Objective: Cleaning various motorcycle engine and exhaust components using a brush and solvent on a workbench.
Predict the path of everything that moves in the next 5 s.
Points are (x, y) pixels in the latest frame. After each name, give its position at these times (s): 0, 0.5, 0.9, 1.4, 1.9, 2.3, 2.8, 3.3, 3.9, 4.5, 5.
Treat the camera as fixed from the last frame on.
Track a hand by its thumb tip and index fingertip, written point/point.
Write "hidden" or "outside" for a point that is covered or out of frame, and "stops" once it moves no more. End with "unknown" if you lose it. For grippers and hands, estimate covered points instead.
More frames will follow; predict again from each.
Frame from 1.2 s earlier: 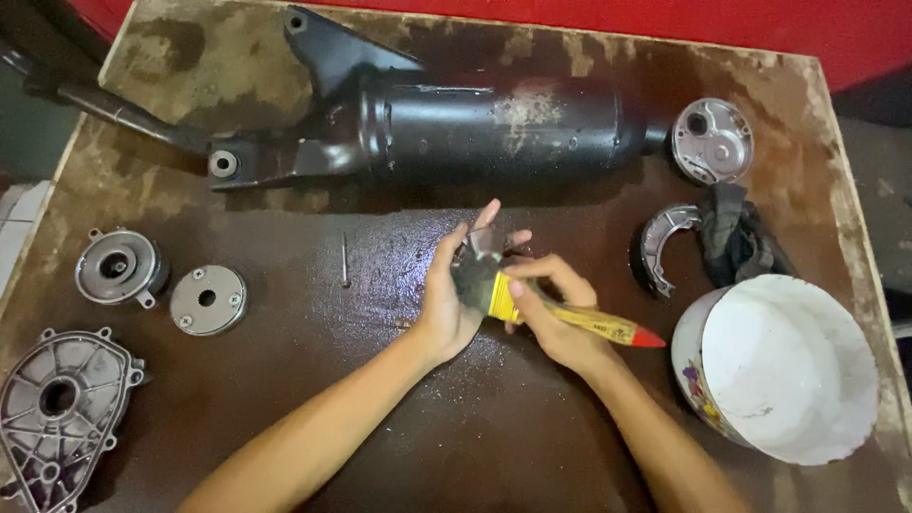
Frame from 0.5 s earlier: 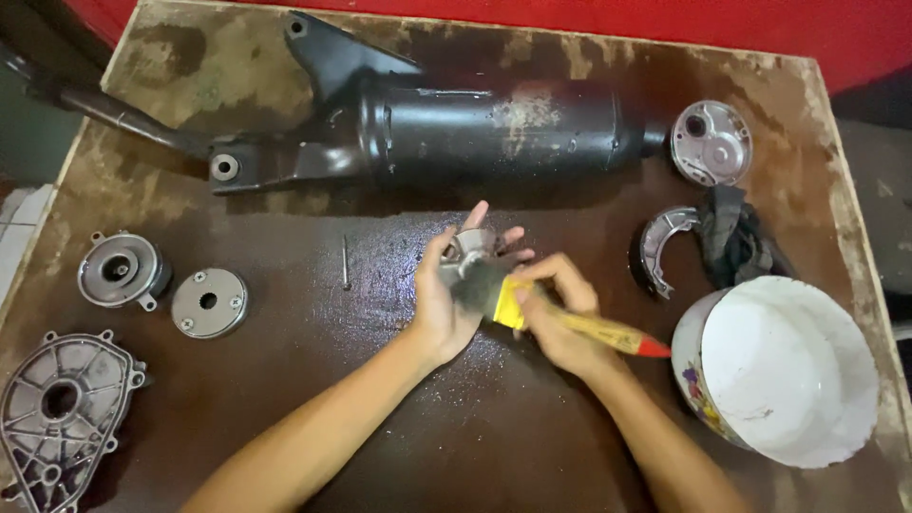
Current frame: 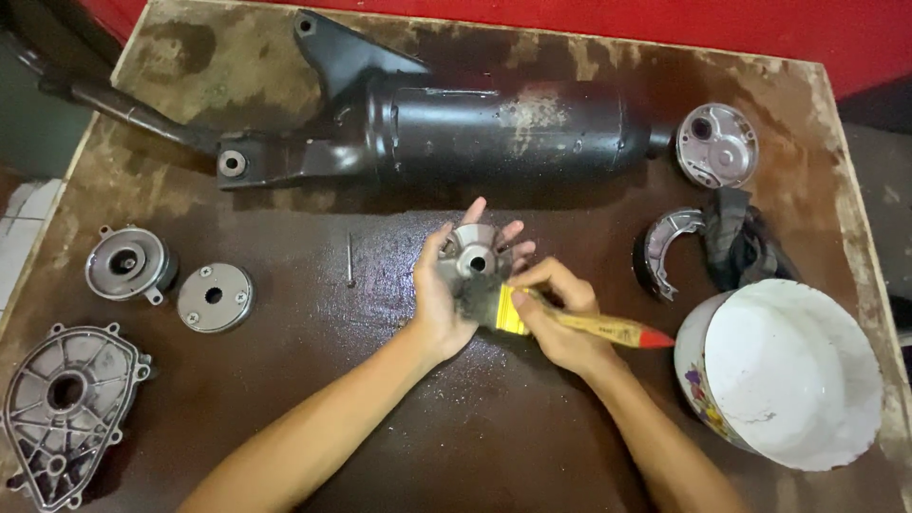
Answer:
paintbrush with yellow ferrule and red-tipped handle: (564, 319) (560, 311) (571, 299) (568, 306) (567, 308) (575, 292) (576, 290) (576, 296) (585, 302) (560, 323) (561, 319)
small metal ramp plate with center hole and notches: (476, 262) (475, 258) (477, 259) (479, 259) (484, 260) (484, 260) (480, 257) (483, 259) (495, 255) (494, 265) (495, 267)
left hand: (445, 223)/(485, 197) (444, 218)/(483, 191) (449, 218)/(488, 193) (455, 219)/(495, 194) (461, 221)/(503, 196) (461, 220)/(505, 198) (455, 218)/(497, 193) (455, 221)/(503, 200) (456, 210)/(491, 224) (468, 224)/(519, 224) (469, 225)/(522, 229)
right hand: (530, 279)/(533, 275) (528, 275)/(532, 265) (538, 268)/(542, 262) (530, 274)/(536, 266) (530, 276)/(533, 267) (528, 269)/(533, 259) (534, 267)/(536, 262) (538, 272)/(542, 266) (555, 263)/(562, 257) (537, 274)/(541, 274) (532, 258)/(537, 252)

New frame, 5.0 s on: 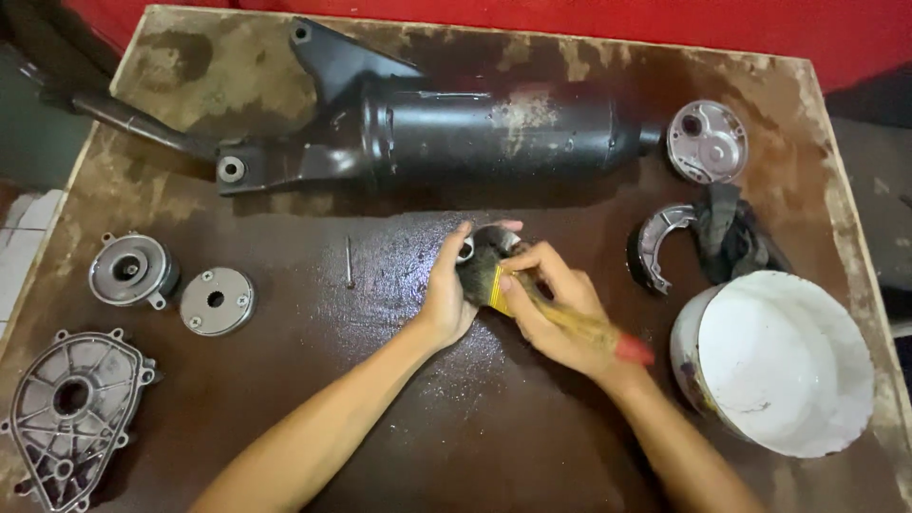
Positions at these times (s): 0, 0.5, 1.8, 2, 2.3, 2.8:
paintbrush with yellow ferrule and red-tipped handle: (553, 312) (560, 294) (566, 288) (566, 285) (554, 305) (569, 284)
right hand: (523, 252)/(527, 246) (512, 270)/(514, 258) (516, 262)/(514, 253) (513, 270)/(512, 261) (514, 266)/(511, 263) (516, 257)/(513, 252)

